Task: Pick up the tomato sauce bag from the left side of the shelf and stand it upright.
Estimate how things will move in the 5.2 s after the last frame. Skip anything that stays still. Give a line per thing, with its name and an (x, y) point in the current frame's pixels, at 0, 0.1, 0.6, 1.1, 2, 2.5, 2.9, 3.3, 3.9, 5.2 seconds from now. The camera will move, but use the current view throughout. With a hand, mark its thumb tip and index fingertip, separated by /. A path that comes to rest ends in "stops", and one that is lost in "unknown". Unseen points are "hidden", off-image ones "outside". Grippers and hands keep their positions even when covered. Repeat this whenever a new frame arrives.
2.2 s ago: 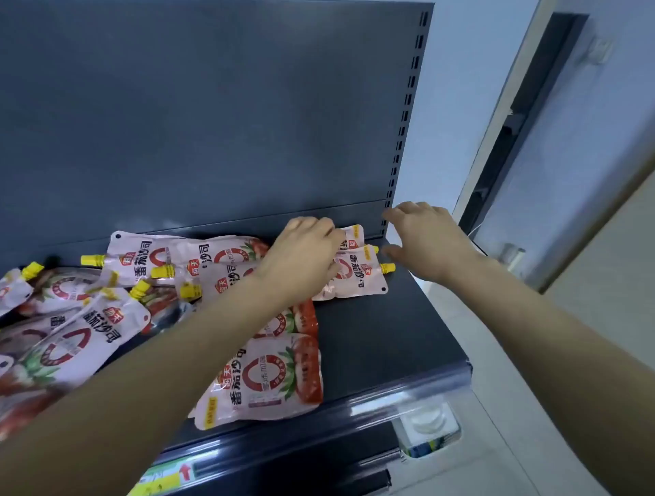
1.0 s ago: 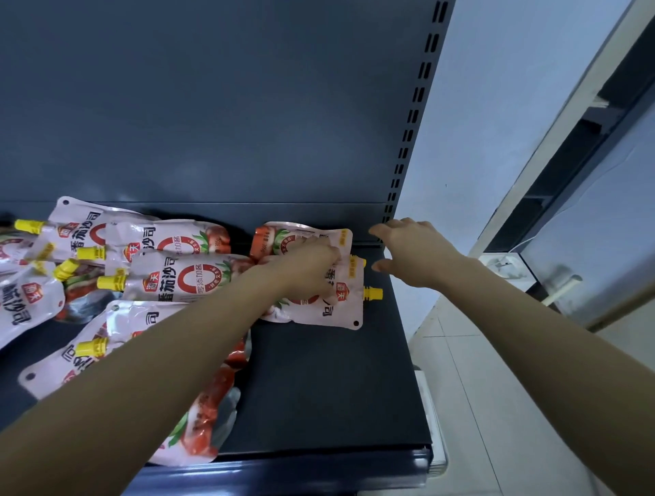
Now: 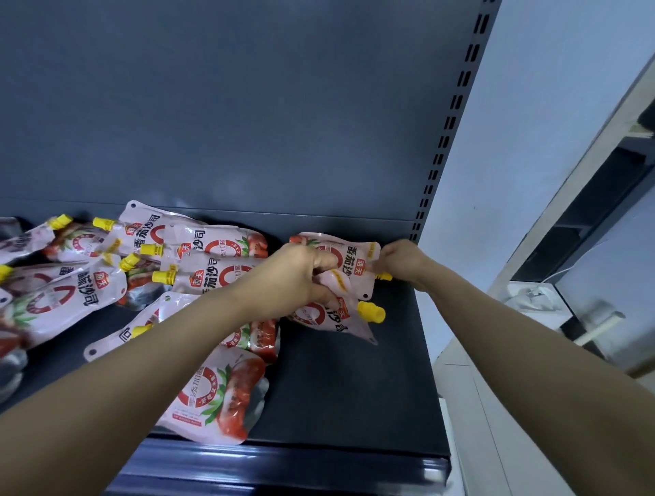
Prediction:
pink tomato sauce pouch: (338, 258) (338, 255) (363, 224) (363, 219) (370, 218) (365, 209) stops
pink tomato sauce pouch: (327, 307) (328, 306) (333, 272) (341, 281) (359, 272) (361, 266) (345, 258) stops
pink tomato sauce pouch: (235, 332) (235, 332) (235, 332) (235, 332) (235, 332) (235, 332) (235, 332) (235, 332) (216, 331) (343, 301)
pink tomato sauce pouch: (210, 394) (210, 394) (210, 394) (210, 394) (210, 394) (210, 394) (210, 394) (210, 394) (207, 383) (270, 359)
left hand: (342, 305)/(322, 286) (344, 303)/(322, 285) (342, 255)/(317, 253) (346, 259)/(336, 255) (350, 246)/(340, 255) (353, 251)/(349, 234) (282, 244)/(272, 214) (152, 336)/(126, 317) (156, 383)/(120, 364) (276, 326)/(276, 313)
right hand: (366, 269)/(374, 271) (370, 257)/(374, 259) (362, 197)/(354, 191) (384, 220)/(385, 218) (406, 201)/(401, 199) (414, 188)/(403, 183) (320, 195)/(311, 186) (196, 276)/(188, 263) (193, 319)/(177, 288) (393, 251)/(379, 241)

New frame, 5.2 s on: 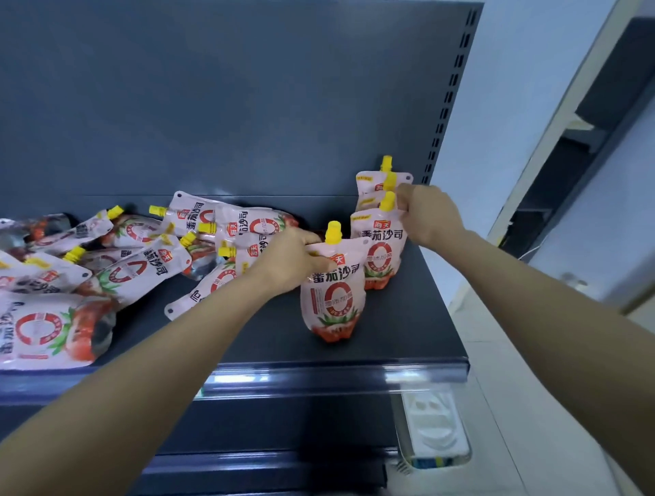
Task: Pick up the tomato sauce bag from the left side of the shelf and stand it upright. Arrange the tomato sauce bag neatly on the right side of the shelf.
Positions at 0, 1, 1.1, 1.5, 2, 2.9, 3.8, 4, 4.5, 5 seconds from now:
pink tomato sauce pouch: (335, 288) (396, 288) (395, 291) (347, 266) stops
pink tomato sauce pouch: (256, 223) (256, 223) (256, 223) (256, 223) (256, 223) (256, 223) (256, 223) (257, 228) (276, 210) (298, 200)
pink tomato sauce pouch: (256, 251) (256, 251) (256, 251) (256, 251) (256, 251) (256, 251) (256, 251) (256, 251) (286, 251) (284, 237)
left hand: (334, 266)/(331, 258) (400, 256)/(398, 259) (401, 257)/(399, 262) (384, 250)/(378, 230) (229, 132)/(205, 69) (188, 199)/(175, 165) (224, 254)/(212, 236) (240, 257)/(221, 236) (245, 241)/(230, 234) (266, 220)/(254, 219)
right hand: (413, 208)/(400, 204) (444, 216)/(428, 210) (443, 215)/(429, 207) (418, 201)/(419, 189) (280, 110)/(278, 69) (236, 160)/(235, 133) (233, 218)/(213, 219) (227, 219)/(219, 217) (252, 186)/(243, 189) (304, 187)/(312, 183)

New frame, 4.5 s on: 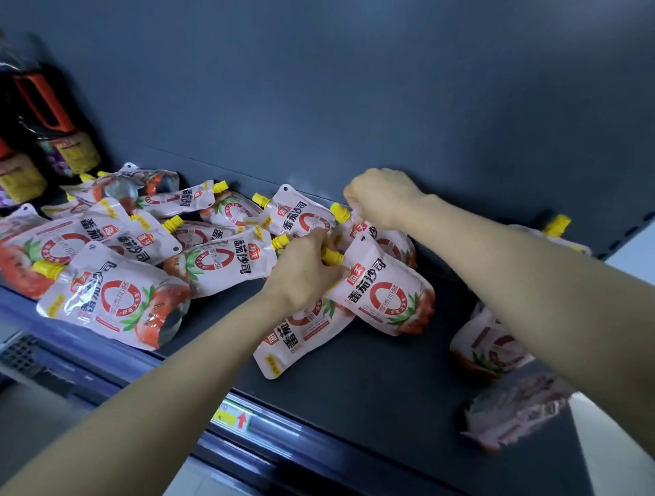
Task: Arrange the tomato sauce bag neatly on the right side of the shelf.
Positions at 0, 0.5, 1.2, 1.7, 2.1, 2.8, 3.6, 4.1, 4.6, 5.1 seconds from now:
pink tomato sauce pouch: (384, 237) (416, 233) (433, 238) (436, 238) (417, 221) stops
pink tomato sauce pouch: (381, 289) (394, 276) (405, 275) (411, 274) (407, 275) (388, 261) stops
pink tomato sauce pouch: (304, 329) (304, 329) (304, 329) (304, 329) (304, 329) (304, 329) (325, 297) (321, 282) (385, 306) (403, 303)
pink tomato sauce pouch: (222, 261) (222, 261) (222, 261) (222, 261) (222, 261) (222, 261) (235, 259) (240, 266) (249, 265) (308, 319)
left hand: (343, 270)/(329, 258) (377, 255)/(364, 251) (406, 244)/(391, 250) (416, 242)/(403, 249) (407, 243)/(400, 231) (203, 279)/(202, 252) (227, 254)/(229, 230) (256, 263)/(253, 231) (272, 240)/(244, 228) (309, 288)/(302, 286)
right hand: (368, 204)/(356, 203) (431, 223)/(446, 224) (470, 217)/(472, 213) (491, 208)/(484, 208) (485, 200)/(479, 198) (266, 311)/(247, 293) (288, 285)/(288, 269) (336, 250)/(333, 252) (417, 271)/(415, 261) (449, 270)/(451, 272)

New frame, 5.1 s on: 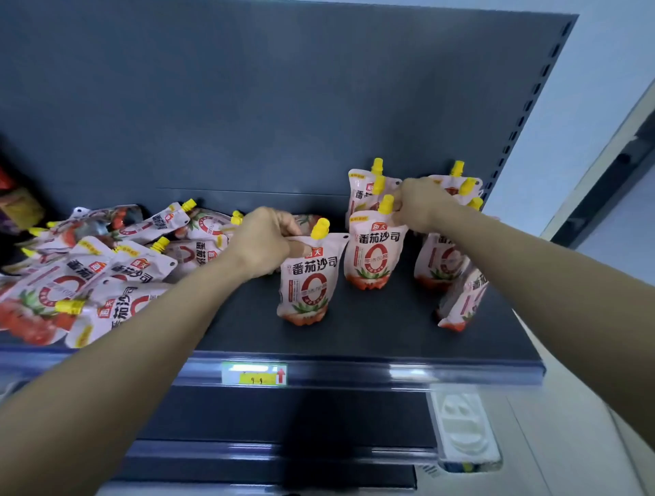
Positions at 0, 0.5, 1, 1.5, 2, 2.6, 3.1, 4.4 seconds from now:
pink tomato sauce pouch: (375, 248) (393, 237) (366, 241) stops
pink tomato sauce pouch: (310, 278) (374, 281) (383, 283) (383, 284) (364, 282) stops
pink tomato sauce pouch: (305, 223) (305, 223) (305, 223) (305, 223) (305, 223) (305, 223) (282, 229) (305, 221)
left hand: (307, 250)/(304, 247) (375, 253)/(364, 254) (380, 260)/(368, 262) (378, 267)/(373, 262) (253, 182)/(242, 147) (156, 201)/(152, 172) (171, 224)/(169, 201) (242, 226)/(229, 226)
right hand: (399, 212)/(401, 209) (423, 199)/(416, 204) (422, 196)/(413, 201) (408, 196)/(398, 199) (320, 157)/(318, 143) (218, 181)/(220, 171) (245, 216)/(220, 218) (268, 198)/(264, 191)

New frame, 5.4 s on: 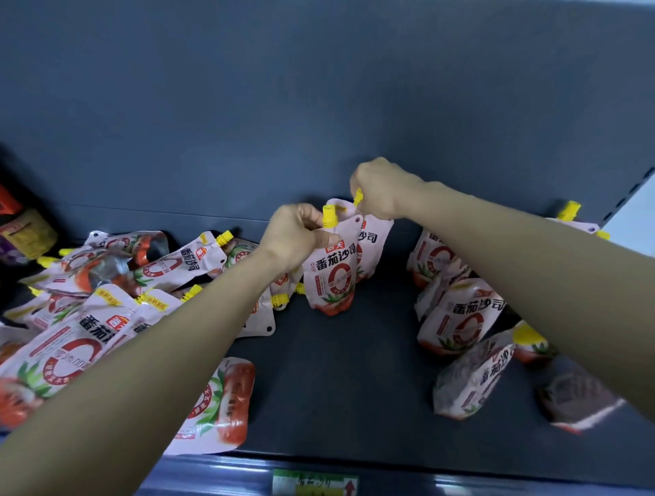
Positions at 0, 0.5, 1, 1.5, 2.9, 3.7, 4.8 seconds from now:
pink tomato sauce pouch: (366, 237) (354, 224) stops
pink tomato sauce pouch: (333, 268) (350, 272) (336, 258) stops
pink tomato sauce pouch: (205, 407) (205, 407) (205, 407) (205, 407) (260, 412) (284, 410) (340, 277)
pink tomato sauce pouch: (154, 310) (154, 310) (154, 310) (154, 310) (174, 367) (175, 371) (324, 359)
left hand: (338, 239)/(329, 234) (351, 241)/(346, 235) (210, 223)/(207, 205) (95, 326)/(98, 306) (177, 349)/(196, 288) (194, 349)/(216, 299) (319, 318)/(308, 322)
right hand: (366, 204)/(365, 199) (385, 190)/(375, 183) (267, 206)/(254, 188) (169, 310)/(166, 292) (217, 417)/(226, 381) (247, 398)/(251, 373) (374, 272)/(374, 265)

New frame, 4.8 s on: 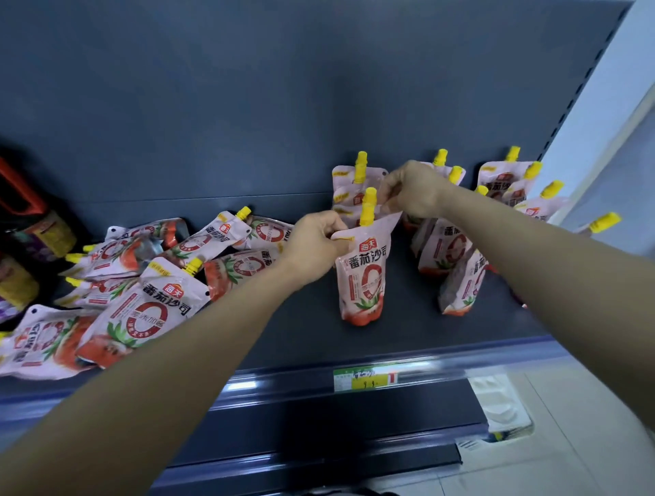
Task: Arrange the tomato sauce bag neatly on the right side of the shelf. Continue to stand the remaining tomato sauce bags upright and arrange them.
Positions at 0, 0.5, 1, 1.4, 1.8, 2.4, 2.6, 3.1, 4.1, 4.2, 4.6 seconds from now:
pink tomato sauce pouch: (363, 271) (383, 272) (377, 276) (377, 270) (364, 265) stops
pink tomato sauce pouch: (244, 271) (244, 271) (244, 271) (244, 271) (244, 271) (244, 271) (245, 273) (245, 267) (271, 260) (274, 259) (271, 253)
pink tomato sauce pouch: (268, 233) (268, 233) (268, 233) (268, 233) (268, 233) (268, 233) (268, 233) (268, 233) (278, 246) (281, 246) (284, 232)
left hand: (351, 246)/(348, 244) (378, 249)/(373, 249) (362, 247)/(367, 247) (361, 243)/(368, 242) (320, 219)/(325, 199) (191, 260)/(197, 246) (198, 264)/(202, 251) (216, 250)/(223, 237) (281, 251)/(300, 233) (283, 257)/(306, 239) (299, 231)/(291, 212)
right hand: (384, 210)/(382, 206) (395, 180)/(384, 183) (383, 182)/(375, 185) (397, 184)/(389, 186) (361, 163)/(353, 166) (262, 259)/(277, 252) (266, 270)/(283, 255) (284, 259)/(291, 253) (322, 235)/(310, 230) (323, 239)/(312, 233) (308, 236)/(314, 230)

